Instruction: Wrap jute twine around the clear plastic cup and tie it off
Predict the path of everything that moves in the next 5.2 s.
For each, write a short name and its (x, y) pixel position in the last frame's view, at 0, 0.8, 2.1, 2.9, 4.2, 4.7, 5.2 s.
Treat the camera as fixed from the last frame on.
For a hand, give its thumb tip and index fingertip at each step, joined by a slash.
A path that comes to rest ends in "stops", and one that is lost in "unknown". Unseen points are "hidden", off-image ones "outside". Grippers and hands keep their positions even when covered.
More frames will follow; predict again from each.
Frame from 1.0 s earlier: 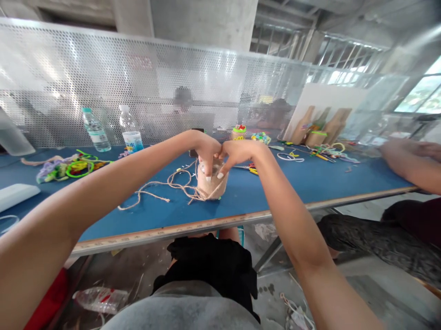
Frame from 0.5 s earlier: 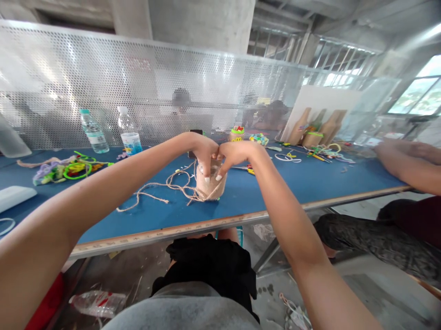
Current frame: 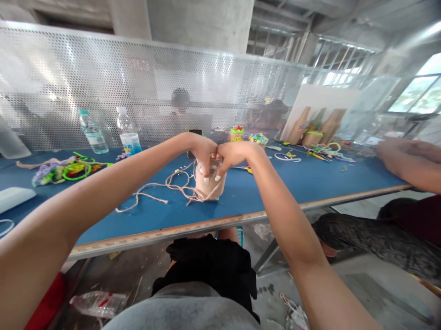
length of jute twine: (174, 187) (174, 187) (179, 187) (155, 187) (164, 183) (155, 185) (154, 185)
left hand: (208, 177)/(212, 170) (207, 176)/(210, 168) (206, 175)/(208, 154) (201, 175)/(207, 154) (203, 184)/(215, 178) (196, 177)/(214, 176) (194, 179)/(217, 174)
right hand: (216, 180)/(218, 168) (219, 180)/(224, 168) (216, 180)/(215, 167) (223, 168)/(217, 158) (232, 179)/(228, 170) (232, 181)/(223, 172) (234, 177)/(226, 175)

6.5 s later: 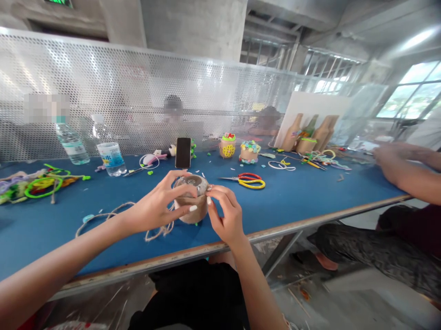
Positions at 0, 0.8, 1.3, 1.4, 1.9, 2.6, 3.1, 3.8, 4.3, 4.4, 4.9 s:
twine-wrapped clear plastic cup: (191, 200) (191, 200) (192, 199) (192, 200) (191, 199) (189, 198) (188, 198) (190, 199) (187, 200) (186, 202) (182, 202)
length of jute twine: (155, 231) (159, 230) (160, 230) (161, 230) (159, 233) (158, 213) (156, 213) (151, 215) (147, 214) (148, 215) (153, 215)
left hand: (190, 203)/(196, 197) (191, 201)/(194, 197) (190, 201)/(193, 195) (191, 202)/(193, 196) (187, 201)/(189, 183) (154, 196)/(172, 193) (155, 196)/(172, 191) (157, 192)/(175, 189) (154, 195)/(172, 196) (154, 198)/(172, 198) (156, 205)/(174, 202)
right hand: (212, 202)/(204, 197) (212, 202)/(204, 197) (213, 202)/(206, 197) (216, 199)/(209, 195) (209, 201)/(204, 181) (200, 210)/(202, 181) (195, 188)/(199, 164) (187, 195)/(201, 169) (190, 197)/(193, 177) (191, 200)/(189, 178) (192, 194)/(187, 166)

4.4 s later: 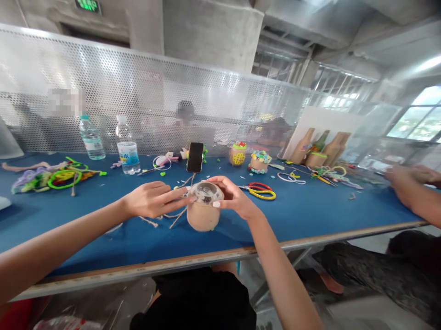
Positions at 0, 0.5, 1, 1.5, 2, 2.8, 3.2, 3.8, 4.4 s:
twine-wrapped clear plastic cup: (205, 206) (202, 206) (200, 207) (198, 208) (199, 209) (197, 211) (195, 213) stops
length of jute twine: (169, 215) (174, 216) (173, 216) (175, 207) (175, 206) (173, 207) (172, 206) stops
left hand: (174, 200)/(192, 201) (178, 206)/(195, 205) (176, 202)/(193, 202) (177, 208)/(191, 207) (174, 211)/(188, 210) (172, 207)/(187, 206) (172, 210)/(185, 209) (170, 210)/(185, 209) (169, 215)/(182, 212)
right hand: (212, 204)/(208, 183) (216, 199)/(206, 171) (204, 207)/(199, 181) (202, 211)/(197, 178) (206, 209)/(198, 182) (200, 211)/(202, 183) (206, 211)/(197, 188) (197, 213)/(200, 180) (200, 209)/(201, 188)

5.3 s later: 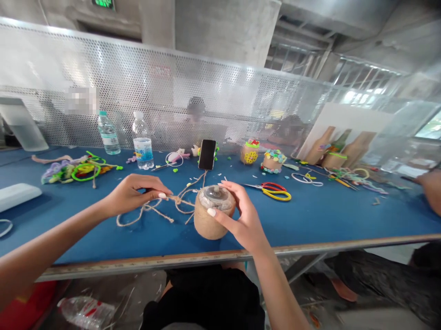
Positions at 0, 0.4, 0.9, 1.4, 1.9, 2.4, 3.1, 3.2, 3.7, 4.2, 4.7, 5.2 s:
length of jute twine: (172, 200) (166, 204) (162, 201) (165, 228) (181, 225) (181, 229) (189, 222) (189, 224) (190, 230) (192, 228) (201, 230) (199, 226)
left hand: (167, 194)/(173, 196) (149, 197)/(154, 200) (134, 189)/(132, 196) (157, 199)/(159, 194) (181, 229)/(185, 231) (173, 232)/(187, 233) (177, 242)/(193, 229) (180, 242)/(191, 232) (182, 236)/(190, 233) (179, 227)/(187, 219) (202, 247)/(207, 238) (190, 230)/(197, 229)
right hand: (211, 210)/(222, 185) (211, 210)/(221, 187) (211, 209)/(221, 188) (212, 209)/(219, 188) (224, 211)/(236, 182) (200, 235)/(184, 226) (208, 232)/(192, 228) (207, 232)/(191, 228) (213, 234)/(198, 230) (210, 236)/(200, 225) (213, 233)/(204, 234) (217, 235)/(202, 219)

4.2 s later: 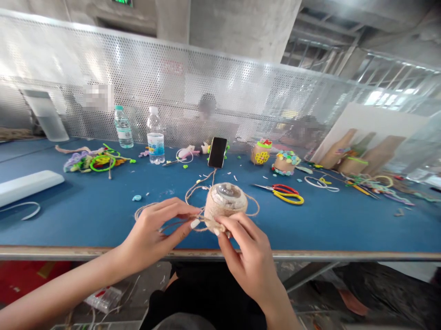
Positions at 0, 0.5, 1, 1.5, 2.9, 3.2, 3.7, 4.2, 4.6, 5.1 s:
length of jute twine: (207, 223) (215, 226) (214, 221) (215, 224) (215, 229) (217, 228) (216, 230) (218, 231) (221, 236) (221, 233)
left hand: (194, 221)/(202, 214) (215, 243)/(222, 234) (204, 225)/(211, 224) (207, 224)/(214, 220) (208, 224)/(213, 230) (208, 229)/(218, 226) (210, 227)/(211, 237) (214, 239)/(216, 240) (213, 234)/(218, 241) (214, 237)/(221, 237)
right hand: (223, 232)/(213, 221) (226, 230)/(217, 230) (230, 233)/(216, 216) (234, 232)/(217, 221) (223, 245)/(212, 240) (230, 245)/(217, 231) (223, 242)/(214, 235) (229, 248)/(214, 239) (228, 254)/(217, 248) (231, 251)/(222, 241)

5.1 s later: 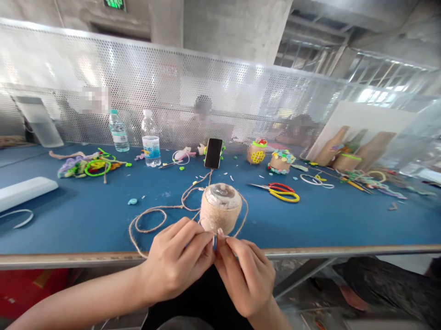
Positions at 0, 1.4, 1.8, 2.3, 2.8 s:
length of jute twine: (214, 234) (213, 235) (213, 248) (201, 215) (165, 200)
left hand: (208, 238)/(215, 237) (202, 229)/(208, 233) (194, 224)/(202, 224) (177, 206)/(187, 201) (94, 159)/(100, 153)
right hand: (225, 251)/(217, 241) (217, 256)/(217, 254) (221, 268)/(209, 250) (246, 233)/(230, 226) (249, 223)/(247, 204)

